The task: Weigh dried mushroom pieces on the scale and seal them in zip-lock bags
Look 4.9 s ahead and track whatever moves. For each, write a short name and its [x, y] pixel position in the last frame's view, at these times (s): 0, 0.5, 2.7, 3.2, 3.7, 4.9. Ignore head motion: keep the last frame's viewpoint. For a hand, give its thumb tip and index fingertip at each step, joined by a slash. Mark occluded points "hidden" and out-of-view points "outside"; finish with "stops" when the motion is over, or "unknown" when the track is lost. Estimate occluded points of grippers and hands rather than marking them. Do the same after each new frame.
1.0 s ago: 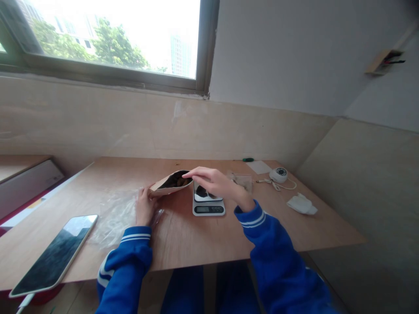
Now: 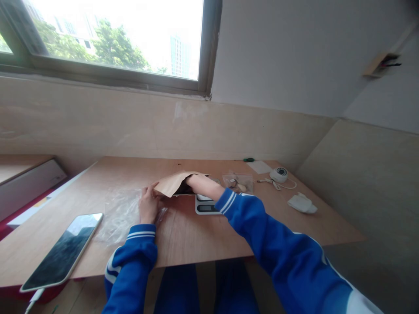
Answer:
brown paper pouch with red label: [172, 185] [175, 180] [176, 188] [175, 187] [168, 170] [172, 172]
left hand: [158, 195]/[158, 183] [161, 193]/[157, 184] [159, 195]/[159, 184] [157, 194]/[158, 184] [163, 190]/[155, 188] [161, 223]/[160, 221]
right hand: [190, 186]/[179, 185] [220, 175]/[218, 174] [189, 191]/[183, 187] [194, 192]/[187, 191] [216, 196]/[213, 196] [239, 212]/[232, 212]

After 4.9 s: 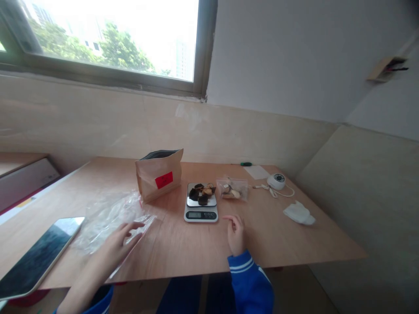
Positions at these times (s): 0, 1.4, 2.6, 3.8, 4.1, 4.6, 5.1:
clear zip-lock bag: [136, 237] [173, 216] [186, 224] [175, 226] [176, 227] [179, 231] [190, 222]
bunch of dark dried mushroom pieces: [197, 196] [197, 196] [189, 199] [174, 232] [173, 233] [178, 239] [192, 238]
bunch of tan and dark dried mushroom pieces: [207, 191] [207, 191] hidden [198, 193] [194, 187] [178, 222] [187, 228]
left hand: [143, 231]/[144, 228] [161, 215]/[160, 214] [179, 215]/[176, 212] [163, 223]/[158, 222] [163, 224]/[157, 220] [164, 231]/[158, 230] [179, 237]/[174, 230]
right hand: [230, 222]/[222, 221] [208, 201]/[204, 193] [191, 202]/[187, 197] [196, 198]/[195, 188] [194, 191]/[194, 177] [177, 227]/[175, 207] [203, 226]/[202, 209]

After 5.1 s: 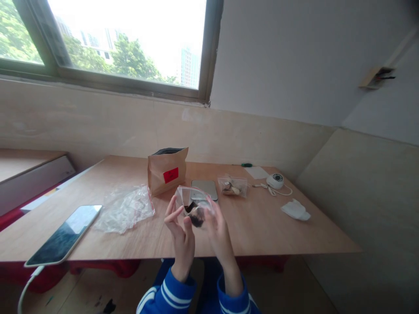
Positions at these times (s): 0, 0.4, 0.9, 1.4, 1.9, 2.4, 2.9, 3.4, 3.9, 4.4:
clear zip-lock bag: [194, 211] [201, 225] [203, 230] [197, 233] [194, 234] [187, 231] [184, 232] stops
bunch of dark dried mushroom pieces: [196, 221] [204, 233] [210, 236] [203, 233] [200, 233] hidden hidden hidden hidden hidden
bunch of tan and dark dried mushroom pieces: [192, 210] [192, 231] [197, 238] [189, 234] [185, 235] hidden hidden hidden hidden hidden
left hand: [185, 216]/[182, 212] [181, 208]/[183, 209] [182, 213]/[185, 213] [175, 213]/[174, 217] [169, 217]/[169, 222] [180, 217]/[181, 213] [179, 219]/[178, 217] [177, 220]/[176, 217] [177, 219]/[177, 216] [174, 220]/[176, 213]
right hand: [206, 209]/[205, 198] [223, 217]/[216, 215] [230, 214]/[223, 217] [225, 214]/[223, 215] [222, 215]/[220, 215] [187, 214]/[187, 210] [182, 216]/[182, 218] [179, 216]/[178, 217] [182, 214]/[180, 221] [179, 215]/[178, 215]

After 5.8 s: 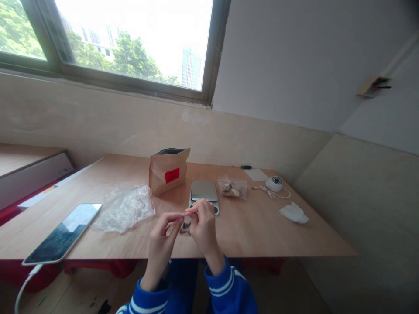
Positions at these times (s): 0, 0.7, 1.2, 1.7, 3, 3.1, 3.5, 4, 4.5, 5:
clear zip-lock bag: [185, 229] [184, 234] [181, 234] [191, 230] [195, 232] [195, 232] [194, 234] [191, 235] stops
bunch of dark dried mushroom pieces: hidden hidden [185, 232] [200, 229] [203, 230] [203, 230] [203, 233] [199, 235] [197, 233] [195, 236]
bunch of tan and dark dried mushroom pieces: hidden hidden [175, 234] [186, 234] [187, 234] [187, 234] [187, 236] [183, 239] stops
left hand: [182, 221]/[182, 219] [177, 223]/[177, 215] [168, 219]/[167, 218] [169, 218]/[168, 212] [173, 219]/[172, 218] [172, 220]/[171, 219] [173, 221]/[170, 220] [176, 220]/[176, 220] [175, 220]/[174, 219] [182, 223]/[181, 219]
right hand: [189, 208]/[187, 215] [189, 214]/[184, 223] [185, 222]/[189, 200] [213, 211]/[211, 214] [217, 216]/[213, 215] [217, 216]/[213, 216] [217, 216]/[215, 217] [210, 218]/[207, 217] [208, 218]/[207, 220] [200, 223]/[199, 223]

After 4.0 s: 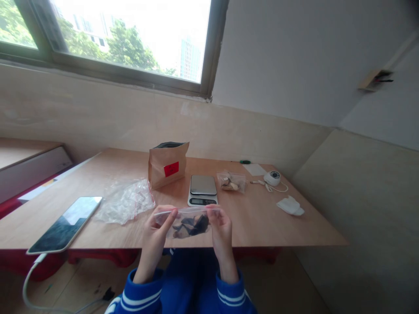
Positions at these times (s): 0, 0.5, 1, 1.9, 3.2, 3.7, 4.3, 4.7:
clear zip-lock bag: [191, 226] [190, 226] [188, 226] [188, 223] [182, 226] [180, 222] [183, 221] [186, 224]
bunch of dark dried mushroom pieces: [198, 225] [197, 224] [194, 226] [193, 222] hidden hidden [190, 222] [193, 225]
left hand: [176, 212]/[175, 212] [175, 211]/[173, 211] [182, 214]/[181, 211] [183, 215]/[181, 216] [182, 215]/[182, 216] [177, 212]/[177, 212] [161, 208]/[165, 207] [173, 212]/[174, 212]
right hand: [209, 209]/[206, 209] [207, 209]/[206, 211] [199, 214]/[198, 214] [202, 213]/[202, 199] [186, 212]/[185, 216] [185, 207]/[180, 212] [193, 210]/[193, 204] [197, 211]/[195, 206]

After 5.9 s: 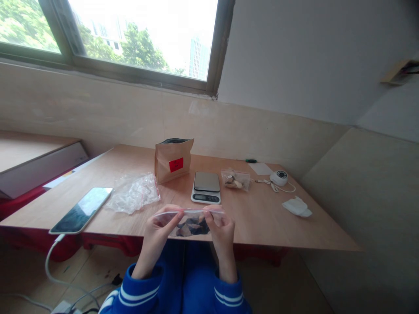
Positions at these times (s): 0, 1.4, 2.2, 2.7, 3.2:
clear zip-lock bag: [192, 224] [195, 224] [194, 221] [192, 223] [182, 228]
bunch of dark dried mushroom pieces: [200, 227] [199, 225] [199, 223] [202, 226] [191, 232]
bunch of tan and dark dried mushroom pieces: [185, 229] [189, 228] [184, 220] [187, 229] [175, 235]
left hand: [183, 213]/[182, 213] [193, 214]/[194, 215] [195, 212]/[193, 212] [178, 206]/[188, 216] [152, 200]/[170, 203]
right hand: [206, 209]/[204, 213] [198, 213]/[195, 213] [198, 209]/[196, 211] [212, 206]/[199, 211] [208, 210]/[190, 209]

